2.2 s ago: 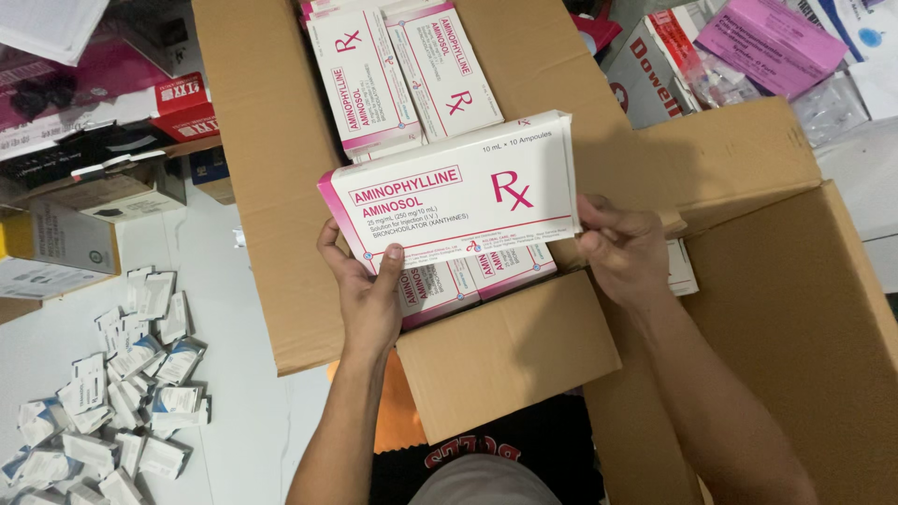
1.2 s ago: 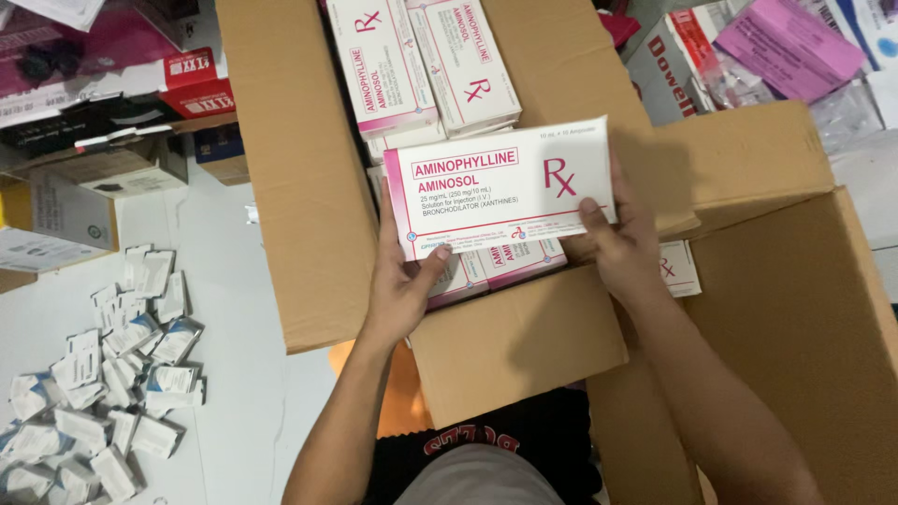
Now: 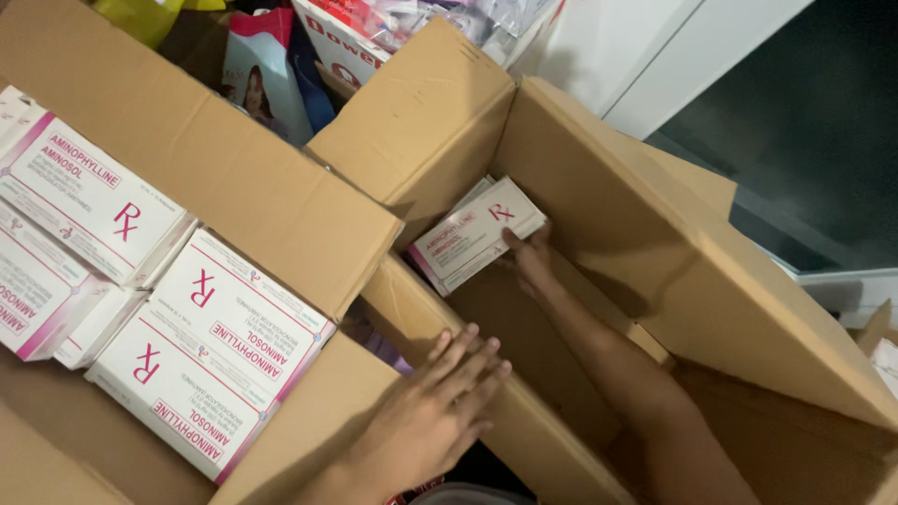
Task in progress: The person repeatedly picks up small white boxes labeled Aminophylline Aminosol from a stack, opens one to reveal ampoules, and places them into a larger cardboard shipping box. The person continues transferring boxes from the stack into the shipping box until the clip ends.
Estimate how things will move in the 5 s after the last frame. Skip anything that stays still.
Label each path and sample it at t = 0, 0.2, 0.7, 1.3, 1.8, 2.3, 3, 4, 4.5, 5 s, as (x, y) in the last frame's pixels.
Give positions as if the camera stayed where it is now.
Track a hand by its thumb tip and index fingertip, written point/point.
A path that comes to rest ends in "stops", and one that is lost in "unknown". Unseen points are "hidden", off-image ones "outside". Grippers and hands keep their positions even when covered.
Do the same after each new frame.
white and pink Aminophylline box: (477, 236) (467, 226) stops
white and pink Aminophylline box: (246, 317) (246, 317) (246, 317) (246, 317) (246, 317) (243, 311) (107, 245) (70, 322) (74, 329) (70, 339)
left hand: (489, 426)/(502, 365) (492, 421)/(500, 360) (495, 424)/(501, 369) (419, 419)/(427, 356) (176, 356)/(189, 336) (195, 343)/(195, 330) (97, 376)/(85, 336) outside outside outside
right hand: (506, 229)/(529, 213) (488, 213)/(519, 193) (484, 229)/(479, 230) (460, 254)/(487, 218) (189, 349)/(185, 296) (202, 318)/(173, 256) (115, 268)/(95, 219) (135, 264)/(133, 251) (148, 271)/(139, 250) (122, 303)/(80, 246)

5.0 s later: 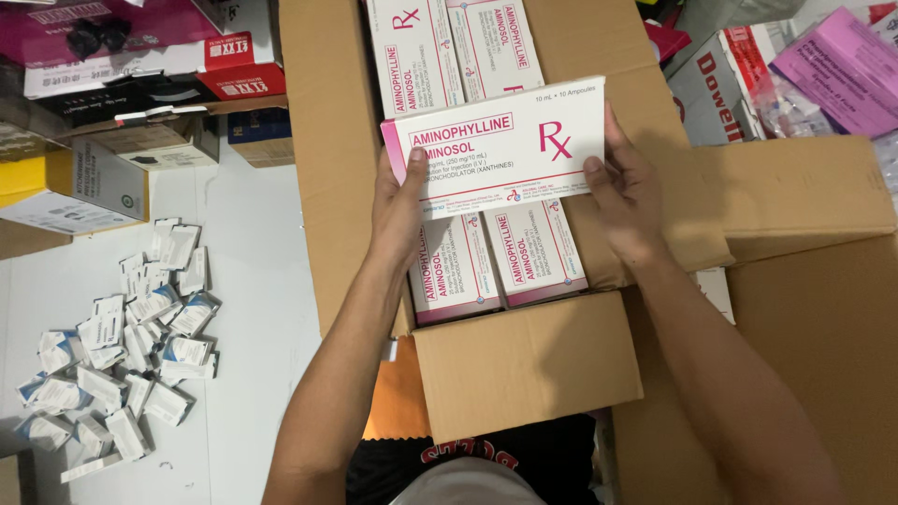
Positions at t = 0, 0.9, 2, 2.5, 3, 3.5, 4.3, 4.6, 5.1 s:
white and pink Aminophylline box: (497, 147) (508, 135) (750, 333) (695, 294) (723, 295) stops
white and pink Aminophylline box: (450, 255) (450, 255) (450, 255) (450, 255) (450, 255) (443, 235) (527, 158) (569, 175) (530, 206)
left hand: (419, 151)/(417, 134) (426, 164)/(397, 120) (719, 399)/(742, 334) (588, 322)/(580, 277) (488, 307)/(485, 239) (463, 249)/(470, 204) (480, 255)/(470, 207) (451, 228)/(433, 190) (465, 215)/(401, 142)
right hand: (587, 158)/(603, 102) (583, 154)/(604, 99) (747, 356)/(734, 339) (680, 310)/(697, 311) (817, 317)/(849, 297) (490, 263)/(501, 237) (525, 206)/(515, 180) (683, 186)/(742, 141) (628, 216)/(635, 164)

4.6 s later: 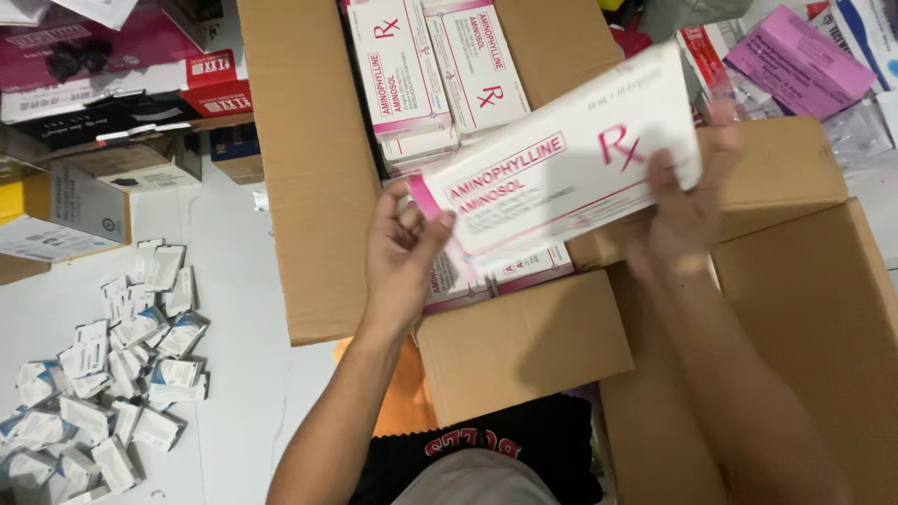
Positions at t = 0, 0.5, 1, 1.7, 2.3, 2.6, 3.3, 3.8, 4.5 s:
white and pink Aminophylline box: (557, 161) (524, 191) (562, 194) (787, 298) (687, 277) stops
white and pink Aminophylline box: (530, 265) (530, 265) (530, 265) (530, 265) (530, 265) (530, 265) (530, 265) (491, 220) (487, 203)
left hand: (452, 217)/(431, 182) (468, 201)/(402, 136) (495, 233)/(450, 166) (599, 293)/(592, 236) (503, 302)/(485, 245) (500, 305)/(505, 236) (460, 252)/(456, 207) (466, 259)/(449, 212) (474, 234)/(435, 200)
right hand: (658, 166)/(703, 126) (611, 196)/(613, 150) (630, 207)/(656, 158) (765, 327)/(769, 314) (678, 292)/(676, 291) (686, 303)/(690, 321) (482, 207)/(509, 164) (475, 178)/(511, 139) (497, 140)/(495, 115)

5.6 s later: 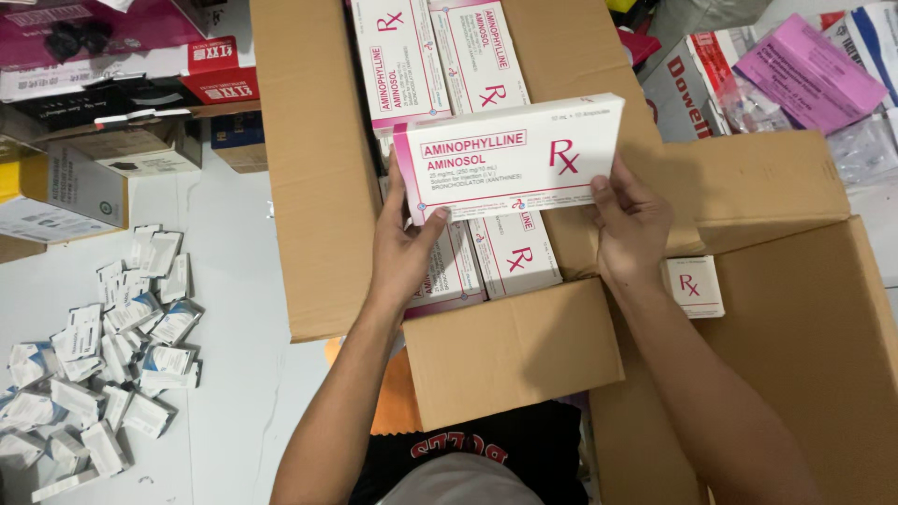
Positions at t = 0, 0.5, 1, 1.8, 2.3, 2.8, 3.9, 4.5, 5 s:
white and pink Aminophylline box: (508, 159) (505, 162) (498, 163) (503, 157) (514, 150) (564, 154) (743, 294) (670, 279) (684, 275)
left hand: (445, 211)/(393, 150) (444, 208)/(391, 147) (433, 209)/(387, 163) (428, 199)/(398, 168) (453, 226)/(412, 183) (479, 256)/(449, 202) (538, 330)/(554, 284) (545, 328)/(543, 264) (558, 327)/(536, 287)
right hand: (598, 182)/(606, 153) (595, 182)/(614, 142) (583, 188)/(604, 148) (593, 184)/(614, 175) (594, 184)/(619, 157) (542, 218)/(556, 185) (714, 319)/(746, 304) (658, 301)/(660, 303) (695, 269)/(691, 274)

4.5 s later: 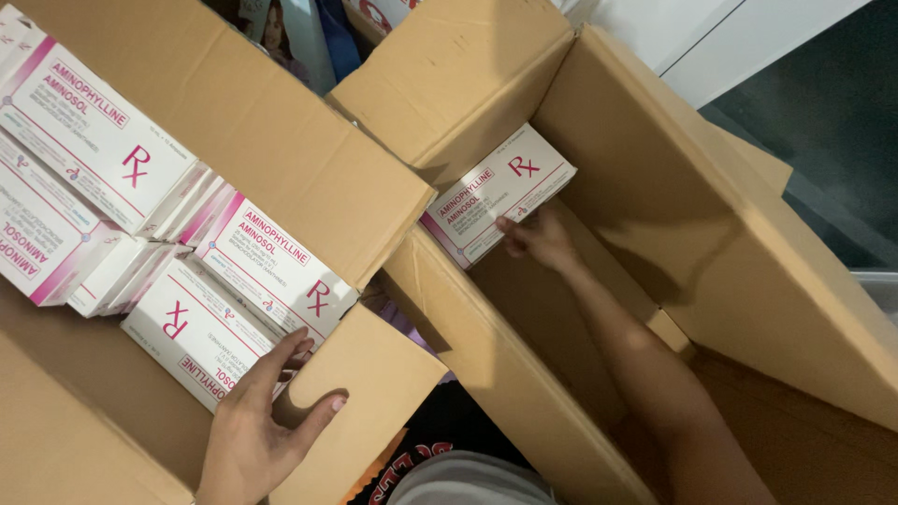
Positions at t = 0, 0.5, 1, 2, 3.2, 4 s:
white and pink Aminophylline box: (203, 339) (203, 339) (207, 346) (150, 200) (421, 123) (511, 182)
left hand: (342, 396)/(298, 333) (336, 402)/(303, 365) (116, 340)/(95, 327) (87, 334)/(37, 304) (323, 255)/(258, 171) (516, 214)/(457, 218)
right hand: (500, 222)/(509, 217) (409, 264)/(423, 258) (230, 357)/(237, 324) (185, 255)/(173, 211) (574, 96)/(565, 66) (562, 188)/(589, 158)

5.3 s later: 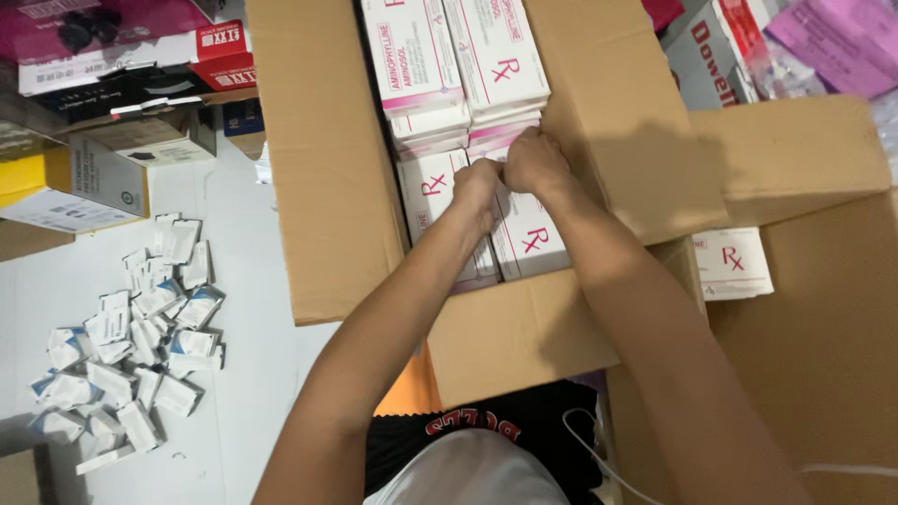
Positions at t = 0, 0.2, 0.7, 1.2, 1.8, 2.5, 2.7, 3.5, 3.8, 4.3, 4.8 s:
white and pink Aminophylline box: (522, 213) (524, 207) (539, 169) (775, 147) (882, 328) (748, 261) (760, 260) stops
white and pink Aminophylline box: (438, 210) (438, 210) (438, 210) (438, 210) (438, 210) (438, 210) (438, 210) (438, 210) (467, 214) (478, 206) (479, 203)
left hand: (501, 165)/(507, 172) (493, 167)/(498, 175) (506, 134)/(432, 124) (619, 99)/(542, 71) (855, 372)/(833, 342) (875, 334)/(813, 282) (853, 325)/(811, 291) (469, 171)/(471, 178) (470, 173)/(450, 177) (492, 187)/(453, 169) (478, 176)/(449, 166)
right hand: (500, 170)/(535, 142) (514, 154)/(530, 138) (539, 145)/(530, 66) outside outside (793, 285)/(838, 276) (799, 269)/(839, 251) (477, 215)/(503, 211) (477, 200)/(493, 207) (494, 190)/(490, 177) (486, 171)/(487, 170)

